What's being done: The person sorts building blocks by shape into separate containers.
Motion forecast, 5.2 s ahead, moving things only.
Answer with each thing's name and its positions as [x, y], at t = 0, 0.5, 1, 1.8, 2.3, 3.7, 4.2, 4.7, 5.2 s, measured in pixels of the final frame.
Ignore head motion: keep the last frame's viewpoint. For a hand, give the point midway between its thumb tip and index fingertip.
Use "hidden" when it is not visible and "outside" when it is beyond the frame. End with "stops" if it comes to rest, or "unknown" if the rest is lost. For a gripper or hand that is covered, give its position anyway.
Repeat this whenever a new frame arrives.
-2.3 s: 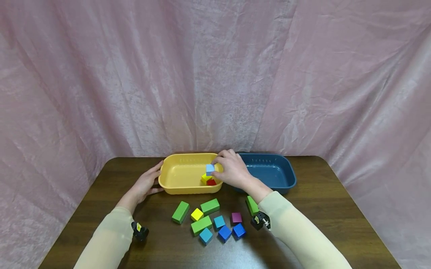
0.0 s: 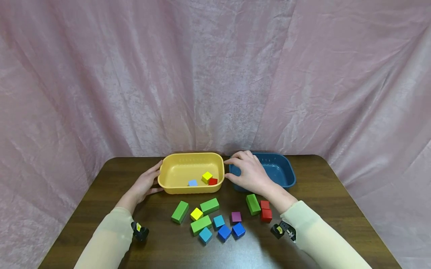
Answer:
right hand: [223, 169] [226, 171] [230, 175] [234, 179] [237, 183] [243, 207] [240, 221] [239, 228] [240, 231]

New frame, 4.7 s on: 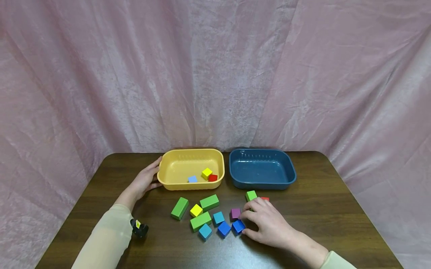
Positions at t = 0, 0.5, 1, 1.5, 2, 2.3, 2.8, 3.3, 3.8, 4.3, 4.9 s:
dark blue cube: [238, 226] [239, 229] [239, 230] [239, 230] [240, 229] [241, 223] [243, 218] [245, 207] [243, 199] [240, 190] [235, 179]
right hand: [239, 225] [240, 228] [239, 229] [239, 230] [240, 228] [241, 223] [243, 218] [245, 207] [244, 200] [240, 190] [235, 179]

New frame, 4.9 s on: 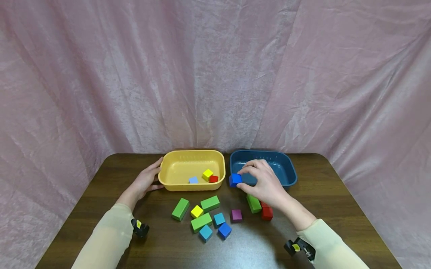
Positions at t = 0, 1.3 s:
dark blue cube: [236, 180] [226, 159]
right hand: [236, 180] [226, 159]

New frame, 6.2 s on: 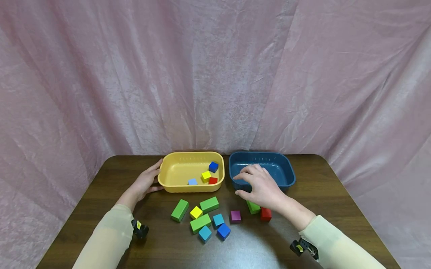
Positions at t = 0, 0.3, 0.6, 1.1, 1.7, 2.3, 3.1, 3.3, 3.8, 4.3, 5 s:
purple cube: [236, 216] [236, 216] [236, 216] [236, 216] [236, 216] [235, 216] [235, 216] [235, 216] [235, 212] [235, 206] [235, 191]
right hand: [233, 187] [234, 195] [236, 201] [236, 212] [236, 216] [236, 216] [236, 217] [236, 217] [236, 213] [237, 207] [235, 192]

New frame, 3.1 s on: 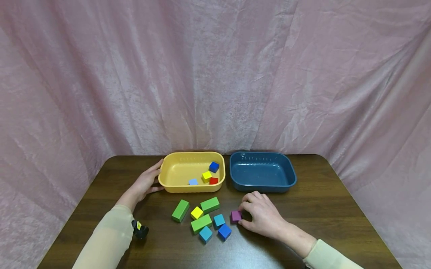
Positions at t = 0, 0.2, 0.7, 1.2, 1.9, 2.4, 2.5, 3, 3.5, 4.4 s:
purple cube: [236, 216] [236, 216] [236, 212] [236, 206] [236, 190] [232, 182] [231, 180] [226, 173] [222, 168] [214, 157]
right hand: [237, 217] [237, 217] [237, 213] [238, 206] [236, 191] [233, 183] [233, 181] [227, 175] [223, 168] [215, 158]

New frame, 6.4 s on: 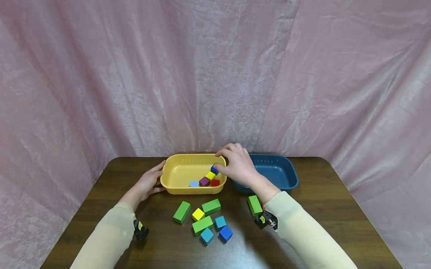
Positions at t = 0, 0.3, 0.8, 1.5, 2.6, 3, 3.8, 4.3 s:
right hand: [213, 161] [216, 162] [220, 168] [227, 180] [227, 211] [227, 219] [227, 228] [225, 234]

